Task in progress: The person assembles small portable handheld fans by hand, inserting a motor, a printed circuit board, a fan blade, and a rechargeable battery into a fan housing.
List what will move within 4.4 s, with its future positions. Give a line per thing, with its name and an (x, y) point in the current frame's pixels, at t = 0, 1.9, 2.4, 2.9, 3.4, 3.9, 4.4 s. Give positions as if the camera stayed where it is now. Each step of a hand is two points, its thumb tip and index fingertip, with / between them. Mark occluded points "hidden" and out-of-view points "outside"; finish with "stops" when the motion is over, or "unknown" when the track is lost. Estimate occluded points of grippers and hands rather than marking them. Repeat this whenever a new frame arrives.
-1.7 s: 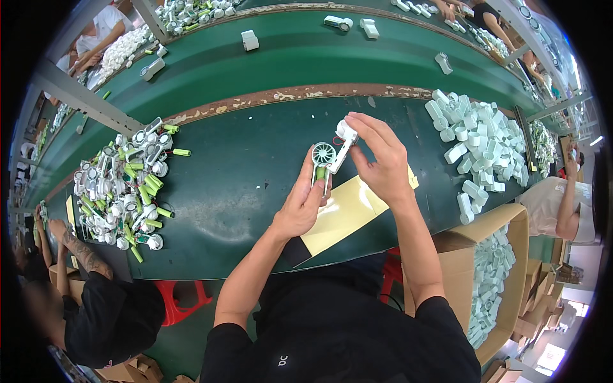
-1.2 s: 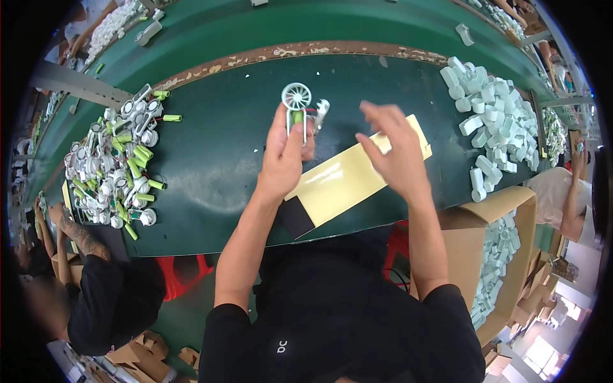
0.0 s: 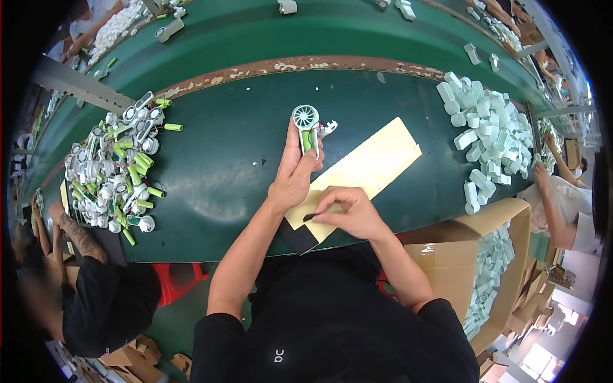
fan motor and circuit board assembly with green battery: (328, 129) hidden (335, 136) (333, 139) (332, 143) (323, 146) (322, 151)
black foam pad: (309, 217) (319, 151) (311, 146) (312, 146) (313, 146) (302, 145) (301, 148)
left hand: (315, 153)/(304, 111) (316, 159)/(298, 114) (313, 157)/(298, 113) (312, 148)/(297, 113) (316, 164)/(311, 116) (303, 142)/(310, 131) (302, 141)/(307, 135)
right hand: (315, 218)/(318, 213) (330, 145)/(329, 143) (319, 140)/(316, 138) (313, 142)/(317, 112) (354, 120)/(359, 94) (334, 145)/(331, 128) (328, 141)/(318, 154)

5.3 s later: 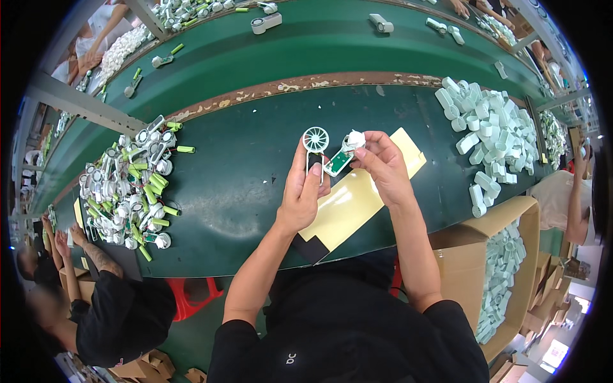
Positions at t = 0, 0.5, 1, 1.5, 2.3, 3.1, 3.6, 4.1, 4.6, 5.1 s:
mint fan housing: (315, 149) (323, 153) (319, 154) (320, 154) (320, 160) (325, 161) (349, 178) (347, 175) (315, 154) (319, 142)
fan motor and circuit board assembly with green battery: (346, 151) (346, 159) (339, 161) (339, 156) (338, 163) (341, 165) (359, 185) (331, 167) (301, 148) (317, 140)
left hand: (319, 164)/(321, 140) (320, 167)/(317, 137) (325, 164)/(319, 135) (327, 170)/(311, 134) (322, 177)/(315, 134) (331, 178)/(320, 137) (353, 197)/(349, 167) (355, 189)/(349, 168) (302, 169)/(321, 148) (322, 161)/(322, 142)
right hand: (357, 149)/(358, 136) (352, 165)/(361, 137) (338, 171)/(344, 143) (336, 162)/(344, 139) (336, 166)/(339, 145) (337, 168)/(339, 145) (372, 142)/(357, 151) (360, 125)/(350, 136) (370, 120)/(358, 126) (368, 120)/(358, 127)

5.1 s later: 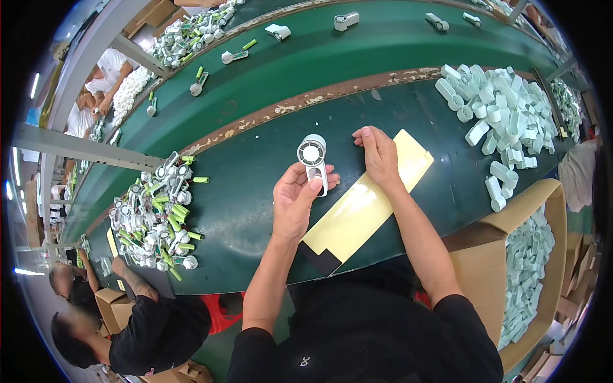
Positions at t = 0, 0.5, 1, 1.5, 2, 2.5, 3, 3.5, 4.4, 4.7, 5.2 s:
mint fan housing: (314, 161) (309, 158) (310, 150) (324, 157) (304, 160) (308, 163) (254, 102) (222, 68) (250, 48) stops
fan motor and circuit board assembly with green battery: (312, 160) (309, 158) (323, 147) (336, 157) (316, 160) (309, 163) (250, 102) hidden hidden hidden hidden
fan motor and circuit board assembly with green battery: hidden hidden hidden hidden hidden hidden hidden hidden hidden (181, 190) (331, 164)
left hand: (318, 180)/(318, 160) (324, 176)/(314, 156) (309, 167)/(296, 152) (328, 174)/(308, 157) (309, 173)/(291, 168) (312, 183)/(308, 178) (253, 106)/(257, 116) (230, 69)/(213, 80) (157, 198)/(154, 199) (164, 179)/(173, 182) (256, 162)/(273, 163)
right hand: (366, 128)/(359, 136) (363, 129)/(358, 138) (354, 138)/(358, 142) stops

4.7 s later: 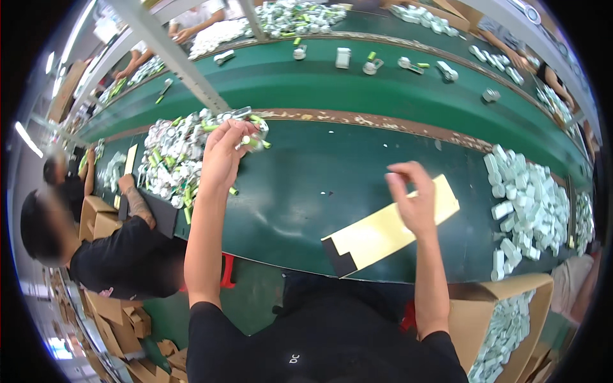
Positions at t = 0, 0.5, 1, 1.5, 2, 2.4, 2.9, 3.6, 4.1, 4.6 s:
fan motor and circuit board assembly with green battery: (249, 140) (394, 179) (401, 157) (389, 162) (418, 155) (425, 154) (412, 179) (399, 178) stops
mint fan housing: (510, 250) (510, 250) (510, 250) (504, 258) (467, 195) (347, 163) (372, 183) stops
left hand: (240, 122)/(245, 130) (343, 147)/(354, 155) (477, 228)/(490, 214) (486, 260)/(493, 259) (465, 214)/(466, 185) (347, 161)/(357, 154) (361, 171)/(378, 177) (369, 195)/(381, 170) (373, 198)/(368, 162) (371, 200)/(368, 162)
right hand: (389, 177)/(392, 171) (385, 190)/(388, 177) (395, 171)/(406, 158) (387, 177)/(393, 161) (422, 179)/(428, 164) (416, 168)/(428, 150) (422, 182)/(412, 162) (410, 184)/(398, 166) stops

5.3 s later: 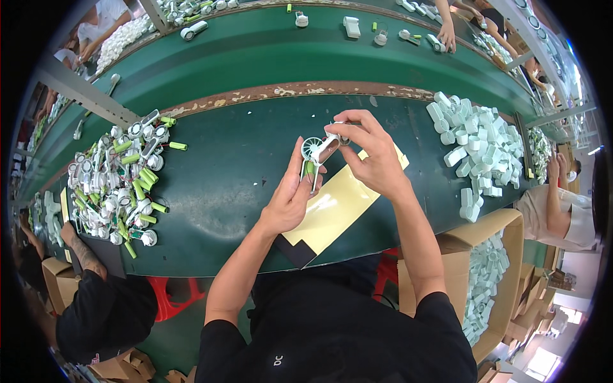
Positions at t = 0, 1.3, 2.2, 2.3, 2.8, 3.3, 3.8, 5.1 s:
fan motor and circuit board assembly with green battery: (330, 141) (313, 152) (336, 167) (336, 166) (336, 176) hidden hidden hidden
mint fan housing: (311, 159) (296, 149) (319, 161) (319, 161) (321, 166) (322, 165) (314, 162) (298, 154)
black foam pad: (305, 251) (305, 251) (311, 255) (312, 253) (349, 187) (328, 189) (319, 184) hidden
left hand: (311, 176)/(302, 138) (298, 169)/(292, 130) (326, 184)/(308, 145) (326, 184)/(309, 144) (322, 182)/(314, 145) (319, 190)/(308, 148) (318, 193)/(303, 151) (303, 179)/(285, 140)
right hand: (344, 145)/(329, 130) (309, 254)/(301, 239) (314, 256)/(316, 249) (316, 256)/(318, 250) (355, 194)/(359, 186) (338, 190)/(342, 182) (330, 181)/(333, 178) (313, 170)/(312, 170)

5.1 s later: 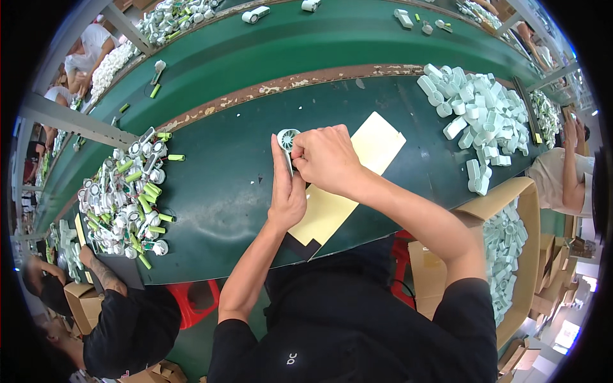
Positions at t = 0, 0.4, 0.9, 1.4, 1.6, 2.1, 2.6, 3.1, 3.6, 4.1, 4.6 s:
fan motor and circuit board assembly with green battery: hidden (316, 157) (314, 171) (325, 165) (325, 167) (328, 157) (322, 160) (318, 158) (319, 156) (312, 156) (309, 155)
mint fan housing: (288, 148) (297, 150) (298, 158) (309, 155) (311, 155) (304, 155) (306, 156) (302, 156) (299, 158) (292, 156) (288, 153)
left hand: (297, 172)/(274, 136) (299, 173)/(279, 139) (293, 163)/(293, 138) (303, 175)/(305, 142) (304, 171)/(309, 143) (295, 168)/(297, 142) (305, 165)/(301, 143) (303, 168)/(297, 142) (307, 170)/(292, 140) (302, 169)/(287, 139) (296, 165)/(286, 134)
right hand: (304, 162)/(304, 162) (307, 154)/(333, 94) (335, 162)/(332, 151) (337, 149)/(326, 158) (335, 150)/(323, 162) (337, 155)/(341, 137) (321, 164)/(328, 145) (318, 164)/(325, 146) (315, 164)/(323, 149) (312, 164)/(317, 149) (309, 162)/(315, 145)

